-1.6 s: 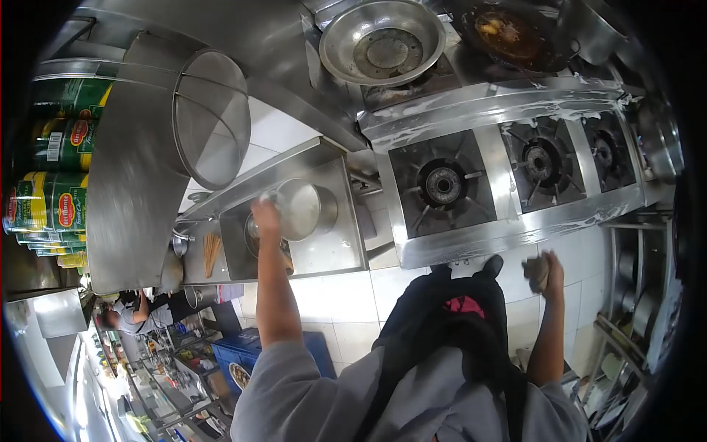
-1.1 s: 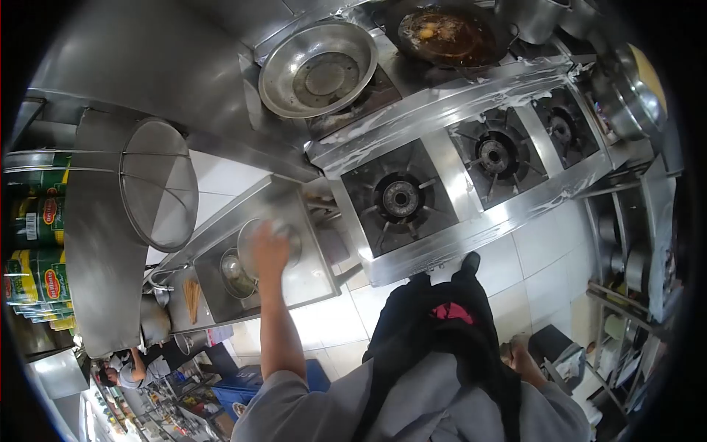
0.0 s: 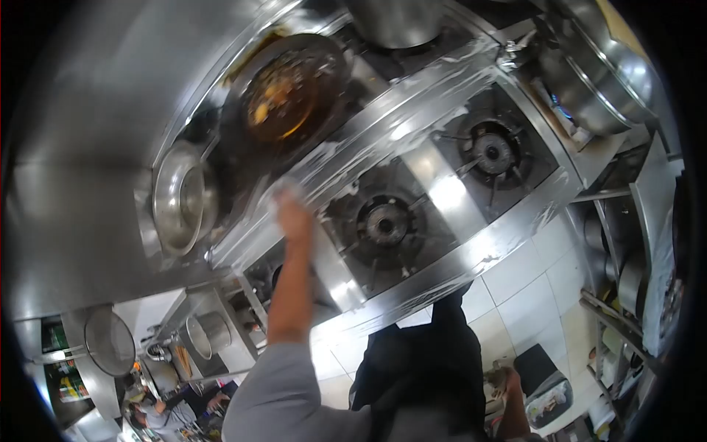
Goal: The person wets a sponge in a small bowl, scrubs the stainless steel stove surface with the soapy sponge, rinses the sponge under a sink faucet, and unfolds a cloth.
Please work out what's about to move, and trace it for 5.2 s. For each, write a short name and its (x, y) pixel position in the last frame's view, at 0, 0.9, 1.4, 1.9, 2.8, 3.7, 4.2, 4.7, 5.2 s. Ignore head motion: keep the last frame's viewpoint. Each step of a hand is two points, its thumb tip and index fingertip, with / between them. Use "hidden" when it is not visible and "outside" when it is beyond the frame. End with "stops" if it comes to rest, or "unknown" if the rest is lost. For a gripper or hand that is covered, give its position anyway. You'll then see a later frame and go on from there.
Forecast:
soapy white sponge: (283, 191) (482, 62) (486, 59) (266, 221) (261, 320) (302, 221) (299, 342) (427, 288) (316, 256)
brown cloth: (496, 386) (475, 403) (470, 389) hidden hidden (429, 428) (473, 410) hidden hidden
left hand: (300, 199)/(287, 180) (479, 79)/(486, 70) (484, 76)/(487, 70) (270, 231)/(277, 221) (267, 331)/(265, 318) (312, 234)/(315, 221) (313, 351)/(307, 340) (450, 295)/(435, 275) (326, 265)/(326, 248)
right hand: (506, 364)/(499, 365) (483, 387)/(478, 386) (477, 377)/(473, 377) (445, 392)/(441, 391) (417, 416)/(415, 415) (431, 417)/(433, 414) (479, 397)/(475, 397) (510, 412)/(509, 409) (509, 410)/(507, 410)

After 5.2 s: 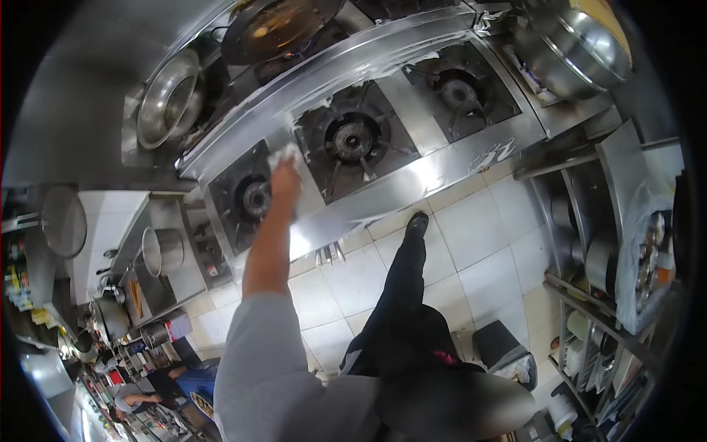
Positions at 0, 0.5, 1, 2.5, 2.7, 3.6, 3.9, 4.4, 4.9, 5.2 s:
soapy white sponge: (283, 158) (388, 66) (390, 66) (451, 40) (476, 56) (511, 86) (480, 50) (506, 63) (410, 184) (316, 191)
left hand: (291, 168)/(293, 152) (400, 76)/(398, 63) (402, 77)/(397, 60) (454, 45)/(456, 36) (478, 57)/(481, 54) (512, 84)/(511, 84) (487, 57)/(482, 57) (509, 69)/(508, 66) (414, 199)/(416, 185) (321, 200)/(320, 187)
right hand: (471, 373)/(469, 374) (510, 303)/(507, 304) (525, 298)/(520, 299) (538, 306)/(535, 308) (554, 297)/(547, 298) (538, 294)/(533, 297) (543, 294)/(538, 297) (538, 300)/(533, 304) (554, 276)/(556, 280) (559, 274)/(557, 279)

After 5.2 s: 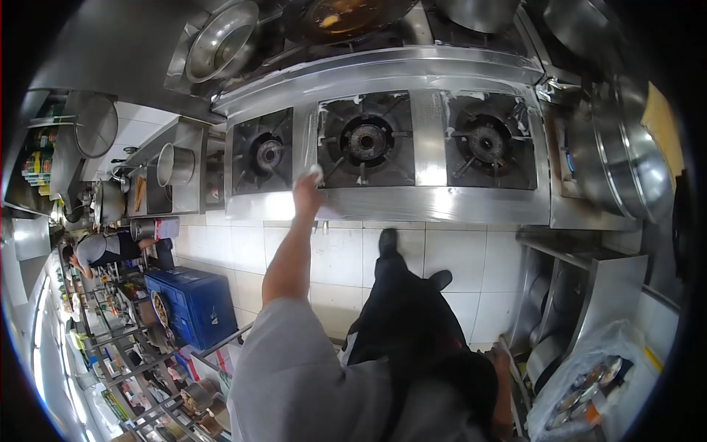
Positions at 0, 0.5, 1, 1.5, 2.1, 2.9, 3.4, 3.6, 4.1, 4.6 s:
soapy white sponge: (314, 175) (318, 160) (296, 188) (253, 209) (388, 177) (402, 201) (253, 207) (220, 204) (233, 204) (154, 169)
brown cloth: hidden (455, 348) (433, 333) (431, 322) (427, 343) (500, 316) hidden hidden hidden hidden
left hand: (315, 184)/(319, 172) (309, 173)/(323, 167) (299, 197)/(306, 189) (253, 215)/(257, 207) (396, 190)/(401, 185) (412, 217)/(408, 202) (260, 215)/(259, 203) (227, 208)/(223, 199) (239, 209)/(238, 201) (157, 174)/(153, 166)
right hand: (494, 348)/(491, 351) (462, 332)/(463, 334) (440, 320)/(444, 324) (435, 309)/(437, 308) (436, 328)/(438, 330) (504, 297)/(499, 300) (479, 287)/(480, 289) (441, 316)/(444, 314) (355, 258)/(358, 262) (290, 237)/(296, 239)

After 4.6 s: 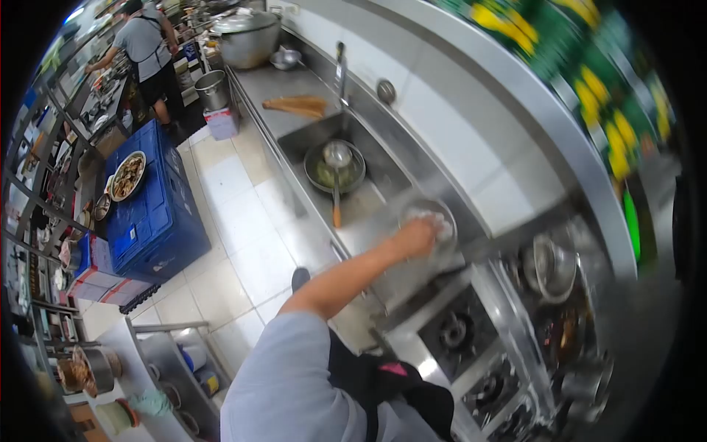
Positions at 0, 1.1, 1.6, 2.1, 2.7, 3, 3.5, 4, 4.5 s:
brown cloth: hidden hidden hidden hidden hidden hidden (344, 179) (155, 239) (161, 422)
left hand: (428, 232)/(443, 225) (352, 104)/(351, 97) (345, 113)/(347, 114) (347, 119)/(347, 118) (346, 114)/(349, 111) (360, 115)/(360, 119) (288, 175)/(295, 171) (150, 250)/(151, 235) (171, 431)/(165, 432)
right hand: (409, 402)/(409, 405) (335, 274)/(337, 281) (298, 268)/(298, 276) (298, 261)/(298, 270) (308, 260)/(308, 270) (322, 241)/(324, 252) (344, 155)/(345, 164) (145, 202)/(141, 211) (131, 402)/(135, 401)

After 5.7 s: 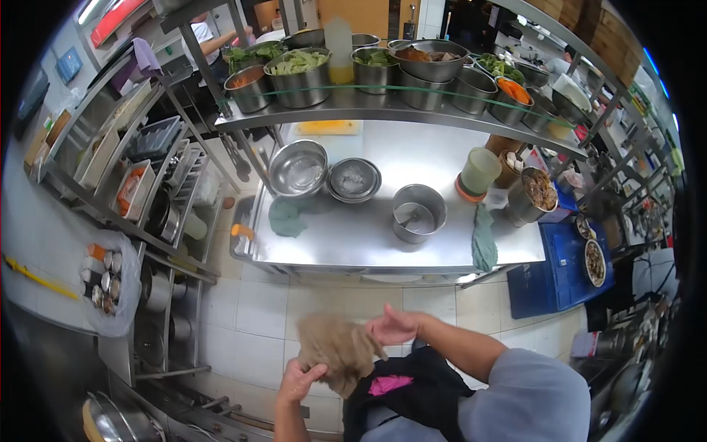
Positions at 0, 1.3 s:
brown cloth: (338, 350) (314, 360)
left hand: (323, 366)/(322, 357) (294, 388)/(299, 394)
right hand: (388, 307)/(359, 332) (335, 337)/(344, 337)

